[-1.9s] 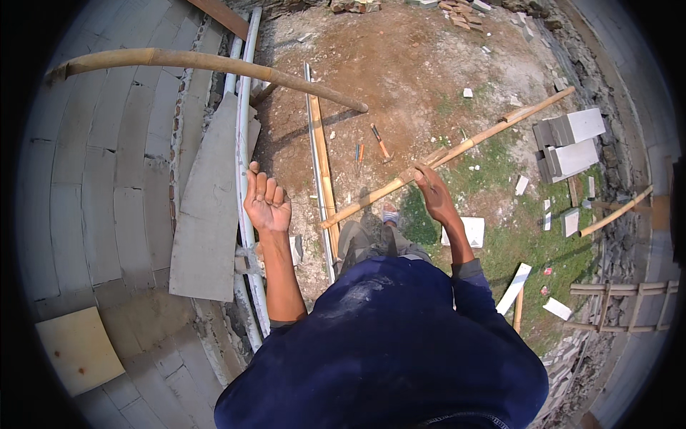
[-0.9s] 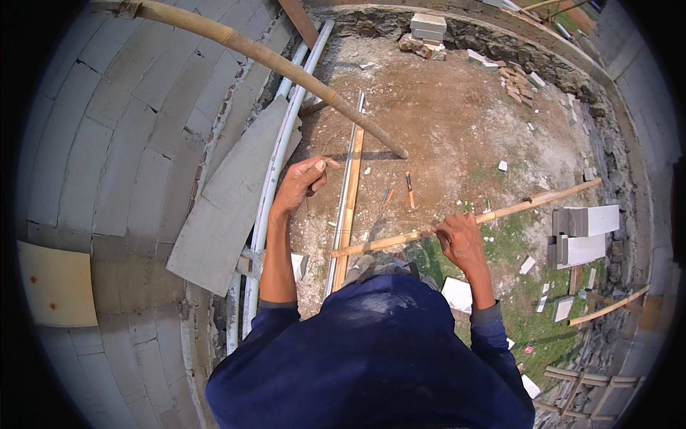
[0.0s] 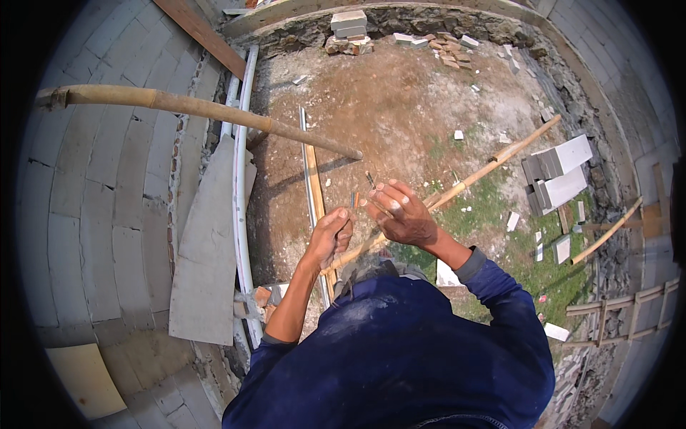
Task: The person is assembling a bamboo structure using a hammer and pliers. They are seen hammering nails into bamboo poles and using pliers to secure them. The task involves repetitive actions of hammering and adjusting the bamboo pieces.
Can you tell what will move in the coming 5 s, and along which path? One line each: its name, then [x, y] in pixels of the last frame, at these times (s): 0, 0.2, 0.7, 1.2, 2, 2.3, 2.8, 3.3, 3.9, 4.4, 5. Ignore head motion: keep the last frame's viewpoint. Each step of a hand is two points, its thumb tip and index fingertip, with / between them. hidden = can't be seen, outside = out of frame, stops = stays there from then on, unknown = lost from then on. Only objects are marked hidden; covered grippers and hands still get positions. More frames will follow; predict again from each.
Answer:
thin tie wire: [359, 209] [343, 226] [363, 213] [384, 217] [399, 194] [389, 214] [395, 210] [392, 228] [387, 236] [416, 212] [408, 219]
left hand: [345, 210]/[353, 221] [345, 211]/[353, 218] [348, 222]/[363, 225] [346, 250]/[364, 242] [374, 218]/[381, 223] [373, 195]/[367, 194] [366, 235]/[363, 231] [353, 252]/[355, 243] [368, 252]/[381, 255] [369, 241]/[361, 226] [362, 217]/[343, 197]
right hand: [374, 221]/[361, 210] [363, 235]/[344, 222] [384, 210]/[370, 193] [422, 187]/[417, 179] [434, 184]/[426, 174] [411, 237]/[409, 231] [426, 202]/[414, 190] [425, 227]/[421, 222] [416, 234]/[399, 224] [426, 215]/[423, 212] [411, 224]/[406, 218]

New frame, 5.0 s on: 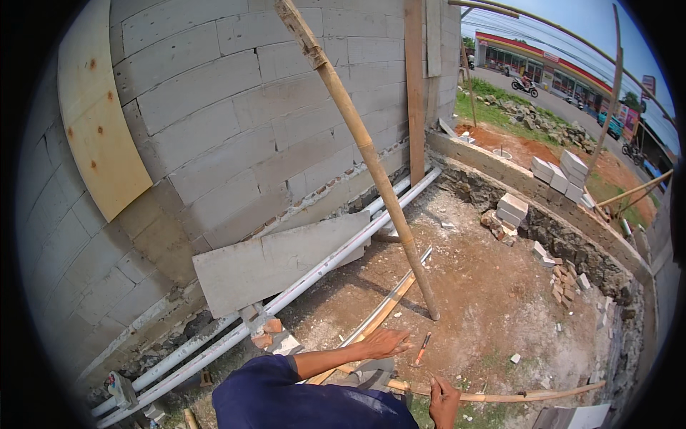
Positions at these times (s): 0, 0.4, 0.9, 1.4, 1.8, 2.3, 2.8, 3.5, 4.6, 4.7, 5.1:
thick bamboo pole with one wooden cleat: [370, 156] [370, 156] [358, 168] [422, 151] [501, 142] [605, 203] [645, 260] [585, 274] [565, 315] [568, 317] [562, 324]
thin tie wire: [434, 380] [457, 347] [480, 307] [496, 270] [535, 307] [568, 364] [617, 313] [559, 232] hidden hidden [524, 319]
left hand: [407, 354]/[408, 331] [384, 234]/[367, 223] [346, 156]/[342, 151] [406, 141]/[407, 131] [494, 123]/[506, 112] [610, 199]/[615, 192] [646, 269]/[650, 267] [558, 275]/[561, 294] [555, 306]/[552, 325] [557, 309]/[554, 327] [551, 316]/[545, 336]
right hand: [433, 384]/[434, 378] [489, 368]/[476, 382] [507, 308]/[487, 307] [505, 263]/[488, 267] [541, 305]/[526, 299] [582, 359]/[573, 348] [631, 313]/[626, 317] [580, 249]/[566, 276] [519, 310]/[518, 307] [521, 315]/[519, 313] [526, 324]/[523, 320]

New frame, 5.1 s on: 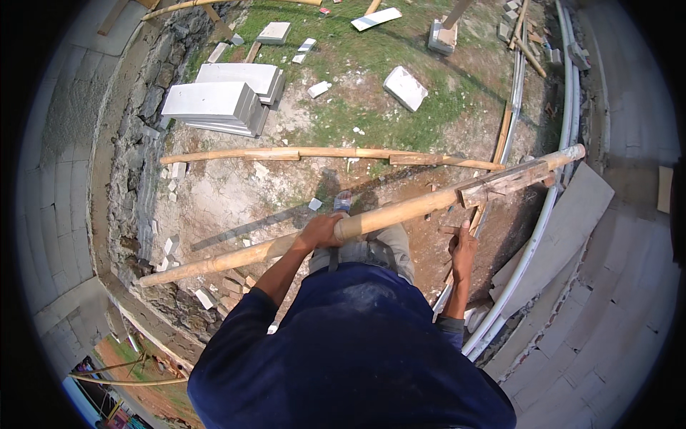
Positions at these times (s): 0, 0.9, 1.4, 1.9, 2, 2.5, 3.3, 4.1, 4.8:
thick bamboo pole with one wooden cleat: [327, 233] [367, 236] [373, 234] [379, 242] [381, 245] [394, 268] [389, 267] [399, 254] [396, 254]
slender yellow bamboo pole with two wooden cleats: [343, 152] [321, 156] [310, 156] [309, 155] [313, 156] [298, 145] [327, 85] [347, 107] [348, 117]
thin tie wire: [456, 228] hidden hidden hidden hidden hidden hidden hidden [392, 137]
left hand: [343, 245]/[344, 217] [379, 226]/[379, 215] [387, 227]/[383, 214] [403, 245]/[399, 226] [406, 250]/[402, 230] [412, 258]/[413, 244] [413, 259]/[405, 242] [415, 243]/[400, 231] [406, 243]/[395, 238]
right hand: [465, 220]/[444, 229] [371, 162]/[373, 151] [377, 167]/[375, 154] [383, 163]/[380, 158] [385, 165]/[382, 159] [394, 170]/[389, 155] [388, 118]/[389, 103] [387, 128]/[388, 119] [380, 137]/[379, 133]

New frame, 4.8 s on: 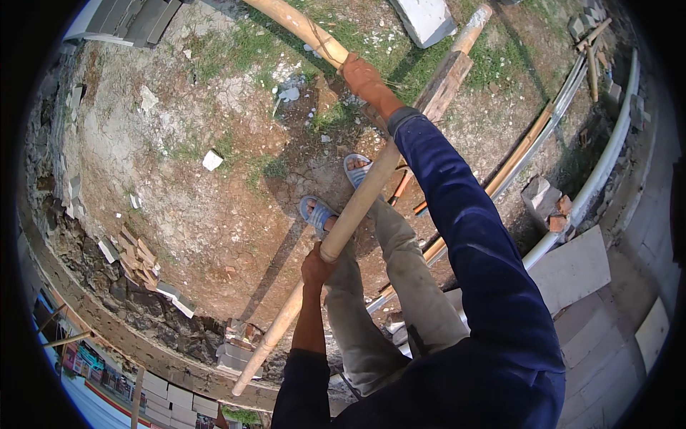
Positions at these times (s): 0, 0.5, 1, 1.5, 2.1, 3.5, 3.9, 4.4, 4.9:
thick bamboo pole with one wooden cleat: [322, 261] [313, 266] [308, 266] [309, 252] [309, 252] [328, 231] [340, 227] [353, 220] [350, 207]
slender yellow bamboo pole with two wooden cleats: [295, 21] [321, 41] [321, 41] [321, 41] [321, 41] [309, 27] outside [274, 3] [275, 5]
thin tie wire: [370, 77] [525, 134] hidden hidden hidden hidden hidden hidden hidden
left hand: [339, 261]/[323, 245] [327, 266]/[308, 256] [347, 304]/[314, 285] [348, 309]/[324, 297] [365, 252]/[337, 239] [360, 223]/[357, 207] [361, 221]/[363, 207] [363, 208]/[372, 204] [368, 209]/[354, 185]
right hand: [346, 71]/[348, 62] [491, 138]/[479, 136] [399, 361]/[402, 359] [413, 321]/[411, 320] [423, 268]/[435, 260] [445, 181]/[453, 168] [427, 157]/[433, 139] [423, 160]/[433, 146] [422, 162]/[433, 153]

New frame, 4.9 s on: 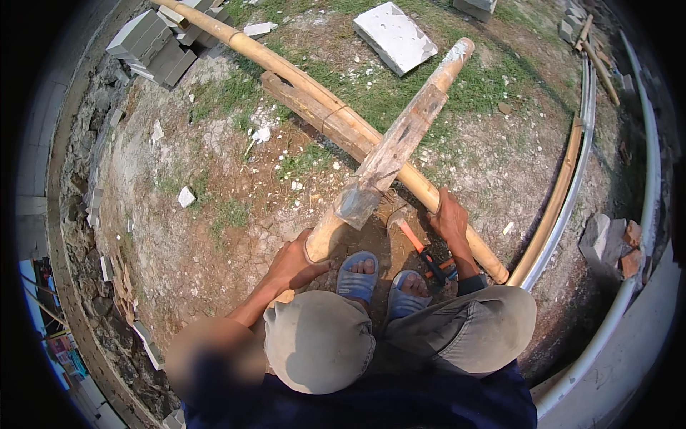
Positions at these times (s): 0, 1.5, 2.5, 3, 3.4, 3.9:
left hand: [328, 266]/[314, 234] [376, 195]/[349, 139] [369, 159]/[363, 131] [410, 171]/[410, 152] [448, 139]/[447, 137] [355, 97]/[356, 90]
right hand: [429, 215]/[441, 199] [429, 213]/[440, 200] [451, 325]/[458, 323] [478, 305]/[477, 302] [462, 217]/[460, 210] [471, 282]/[468, 283]

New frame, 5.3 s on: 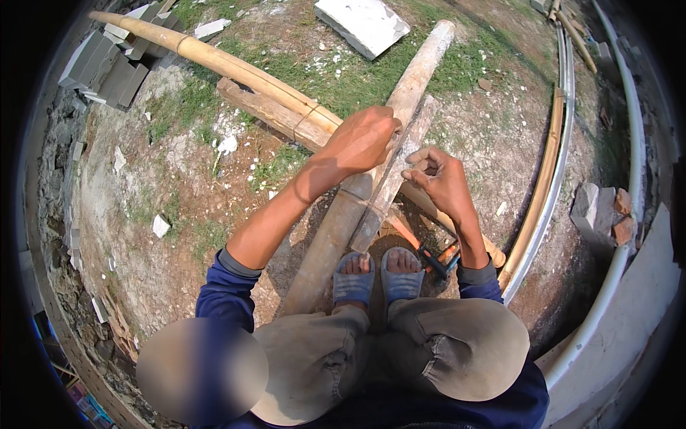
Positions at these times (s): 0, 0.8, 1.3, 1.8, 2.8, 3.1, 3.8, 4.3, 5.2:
thick bamboo pole with one wooden cleat: [309, 284] [309, 284] [309, 284] [309, 284] [309, 284] [309, 284] [309, 284] [309, 284] [295, 303]
thin tie wire: [405, 150] [402, 200] [443, 274] [440, 266] [430, 240] [414, 263] [400, 259] [393, 211] [375, 197]
left hand: [386, 140]/[394, 128] [358, 109]/[354, 92] [353, 136]/[339, 120] [354, 186]/[337, 193] [399, 242]/[397, 248] [400, 270]/[400, 278] [394, 263]/[393, 275] [359, 198]/[366, 194] [359, 212]/[348, 193]
right hand: [408, 173]/[411, 164] [415, 196]/[414, 197] [453, 281]/[450, 277] [414, 234]/[420, 234] [441, 245]/[430, 244] [428, 266]/[421, 260] [419, 267]/[413, 262] [433, 219]/[420, 206] [407, 195]/[398, 188]

